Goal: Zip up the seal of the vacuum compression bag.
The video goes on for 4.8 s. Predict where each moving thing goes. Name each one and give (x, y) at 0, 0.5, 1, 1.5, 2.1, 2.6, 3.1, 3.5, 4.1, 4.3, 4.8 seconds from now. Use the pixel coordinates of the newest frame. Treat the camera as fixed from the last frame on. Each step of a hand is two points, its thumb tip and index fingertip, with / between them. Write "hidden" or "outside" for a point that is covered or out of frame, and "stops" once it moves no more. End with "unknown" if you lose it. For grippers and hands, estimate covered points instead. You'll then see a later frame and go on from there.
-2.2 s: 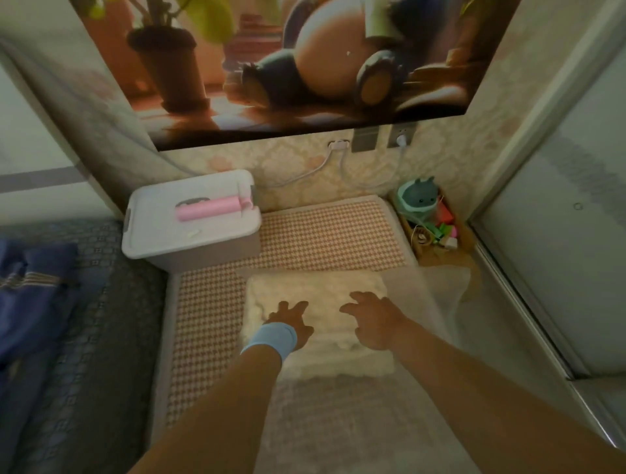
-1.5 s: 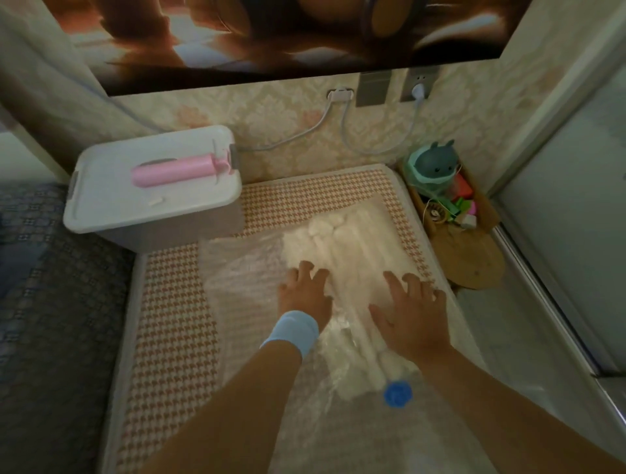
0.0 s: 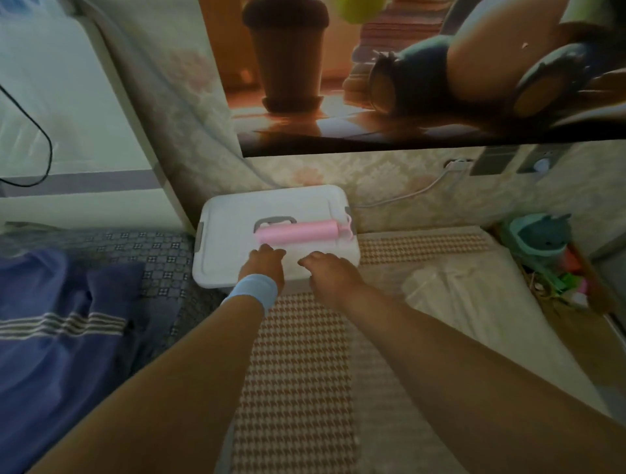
clear vacuum compression bag: (450, 352) (450, 352) (450, 352) (450, 352) (450, 352) (450, 352) (450, 352) (450, 352) (469, 365) (475, 385) (482, 383)
pink air pump: (300, 232) (300, 232) (311, 244) (296, 312) (282, 329) (280, 314) stops
small white sealing clip: (280, 267) (276, 266) (312, 264) (312, 359) (328, 395) (352, 428) outside outside outside outside outside
left hand: (271, 271)/(280, 247) (270, 264)/(271, 263) (289, 254)/(287, 236) (297, 349)/(282, 327) (309, 373)/(307, 356) (341, 419)/(347, 417) outside outside outside outside outside
right hand: (316, 279)/(300, 260) (276, 268)/(280, 265) (311, 264)/(309, 262) (314, 359)/(315, 355) (328, 395)/(329, 392) (351, 422)/(365, 439) outside outside outside outside outside

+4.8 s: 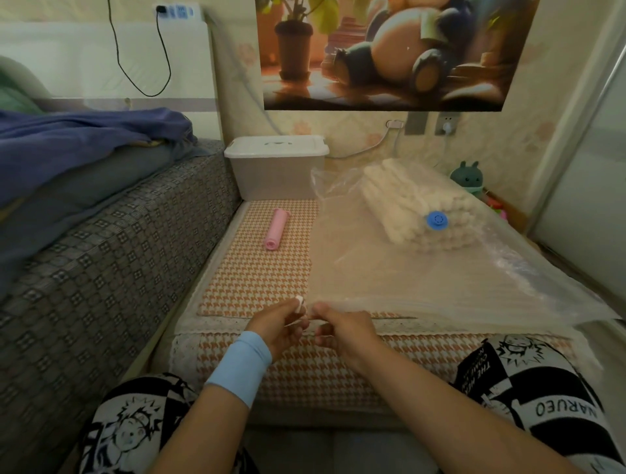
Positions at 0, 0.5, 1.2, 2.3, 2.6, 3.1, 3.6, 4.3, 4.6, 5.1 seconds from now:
clear vacuum compression bag: (425, 254) (422, 253) (420, 255) (420, 254) (420, 257) (423, 257) (420, 256) (418, 257) (412, 260) (409, 262)
small white sealing clip: (299, 302) (304, 301) (308, 306) (316, 305) (322, 318) (319, 324) (341, 314) (348, 310) (365, 310) (352, 313)
left hand: (302, 301)/(306, 303) (305, 306)/(307, 303) (309, 310)/(312, 309) (315, 307)/(316, 308) (321, 314)/(325, 318) (314, 320)/(317, 321) (305, 319)/(307, 325) (311, 311)/(312, 314) (301, 306)/(304, 308) (342, 310)/(343, 315)
right hand: (315, 307)/(313, 315) (310, 300)/(313, 312) (311, 308)/(312, 314) (323, 302)/(320, 316) (325, 307)/(324, 324) (317, 318)/(312, 326) (338, 310)/(338, 317) (343, 309)/(344, 319) (362, 308)/(361, 319) (346, 313)/(343, 319)

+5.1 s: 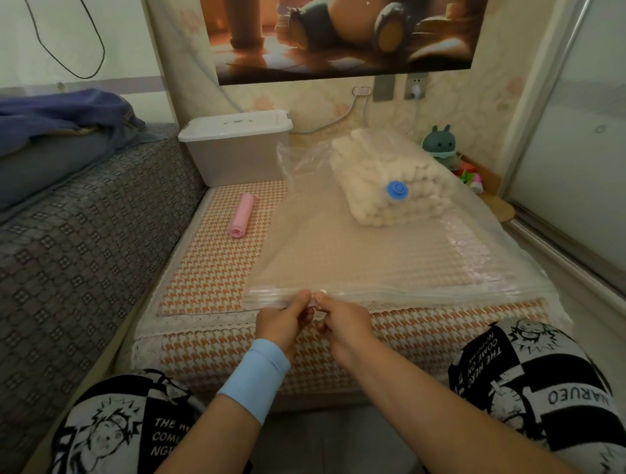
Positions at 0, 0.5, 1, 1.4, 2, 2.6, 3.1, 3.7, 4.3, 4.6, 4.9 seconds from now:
clear vacuum compression bag: (386, 235) (379, 234) (380, 234) (380, 233) (370, 233) (366, 237) (364, 230) (364, 231) (367, 232) (350, 216) (363, 230)
small white sealing clip: (321, 295) (364, 289) (355, 291) (372, 289) (395, 285) (395, 293) (435, 289) (452, 292) (457, 299) (491, 298) (462, 287)
left hand: (309, 294)/(311, 299) (287, 293)/(287, 295) (341, 289)/(341, 296) (332, 288)/(333, 295) (345, 277)/(353, 289) (361, 292)/(366, 299) (368, 280)/(373, 288) (404, 285)/(407, 301) (446, 300)/(444, 310) (395, 272)/(397, 283) (444, 291)/(445, 303)
right hand: (314, 296)/(312, 302) (355, 289)/(356, 294) (350, 292)/(345, 300) (364, 291)/(361, 293) (387, 285)/(384, 293) (388, 294)/(386, 300) (424, 288)/(420, 297) (444, 292)/(445, 298) (447, 299)/(444, 302) (490, 297)/(491, 295) (458, 287)/(452, 286)

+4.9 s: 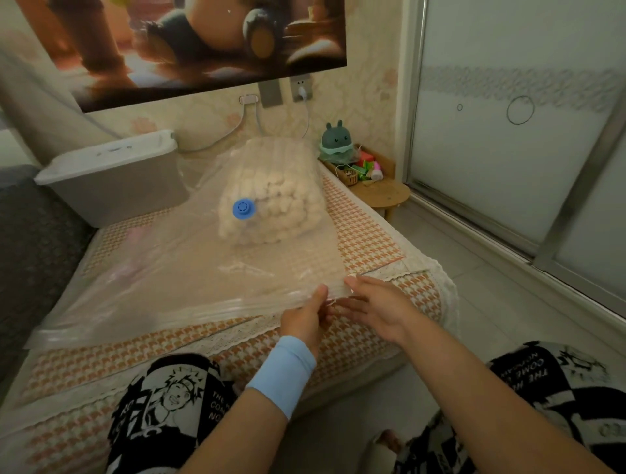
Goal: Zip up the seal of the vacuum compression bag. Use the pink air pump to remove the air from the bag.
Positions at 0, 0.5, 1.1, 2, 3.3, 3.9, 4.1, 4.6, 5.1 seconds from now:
clear vacuum compression bag: (235, 249) (238, 261) (252, 234) (252, 239) (265, 237) stops
pink air pump: (127, 249) (127, 249) (127, 249) (127, 249) (127, 249) (121, 246) (102, 251) (144, 195) (213, 249)
small white sealing clip: (349, 281) (356, 263) (283, 183) (314, 209) hidden hidden (100, 300) stops
left hand: (329, 290)/(332, 301) (303, 242)/(315, 247) (269, 185)/(257, 169) (269, 220)/(257, 196) (100, 280)/(99, 294) (107, 259)/(112, 257) (102, 254)/(91, 255) (130, 233)/(122, 219) (201, 235)/(207, 238)
right hand: (343, 282)/(342, 281) (355, 258)/(357, 261) (280, 185)/(283, 188) (317, 208)/(316, 206) (107, 273)/(111, 267) (115, 265)/(111, 263) (107, 259)/(97, 255) (126, 206)/(137, 203) (204, 252)/(214, 244)

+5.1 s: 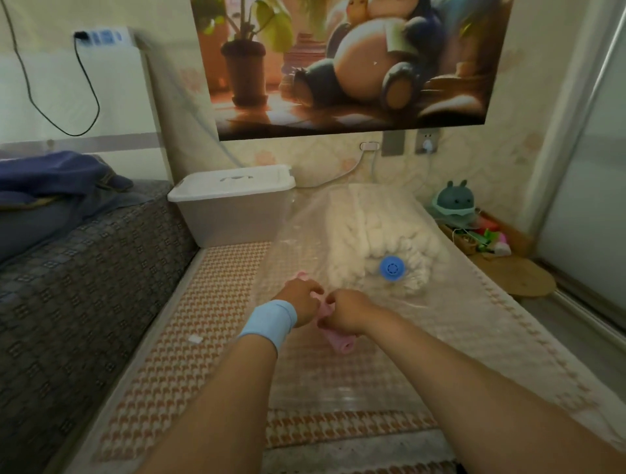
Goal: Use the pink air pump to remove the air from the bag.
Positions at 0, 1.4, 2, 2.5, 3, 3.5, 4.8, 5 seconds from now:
clear vacuum compression bag: (377, 298) (355, 305) (356, 308) (359, 306) (359, 306) (360, 306) (364, 301) (364, 301)
pink air pump: (326, 315) (306, 303) stops
blue valve cap: (392, 268) (388, 268) (390, 265) (390, 265) (390, 269) (391, 269) (224, 297) (219, 321)
left hand: (320, 299)/(320, 299) (385, 273)/(386, 257) (381, 270)/(385, 255) (379, 267)/(384, 261) (380, 271)/(386, 259) (377, 270)/(381, 264) (208, 308)/(214, 305) (195, 333)/(204, 326)
right hand: (319, 320)/(328, 309) (395, 272)/(384, 269) (388, 266)/(401, 267) (386, 273)/(395, 263) (392, 271)/(393, 260) (388, 273)/(392, 258) (216, 300)/(220, 289) (213, 324)/(217, 315)

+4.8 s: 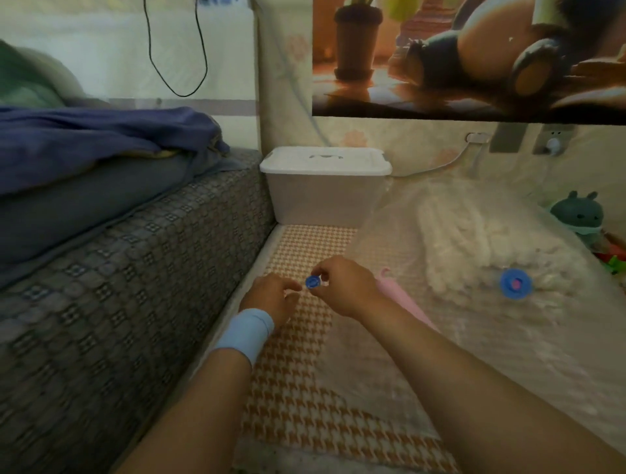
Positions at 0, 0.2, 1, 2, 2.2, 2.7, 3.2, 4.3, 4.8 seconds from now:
pink air pump: (404, 300) (404, 300) (398, 309) (563, 226) (613, 233) (586, 252) (620, 231) (594, 219) (585, 217)
blue valve cap: (313, 281) (302, 305) (294, 316) stops
left hand: (297, 291)/(301, 288) (279, 313)/(286, 307) (372, 286)/(384, 282) (514, 267)/(511, 229) (495, 275)/(513, 276) (503, 285)/(502, 286) (520, 258)/(510, 266) (513, 260)/(496, 265) (513, 260)/(503, 269)
right hand: (309, 284)/(312, 273) (298, 307)/(301, 299) (393, 319)/(407, 300) (541, 248)/(542, 236) (575, 247)/(599, 239) (548, 257)/(550, 262) (573, 246)/(583, 239) (554, 238)/(572, 223) (543, 245)/(574, 222)

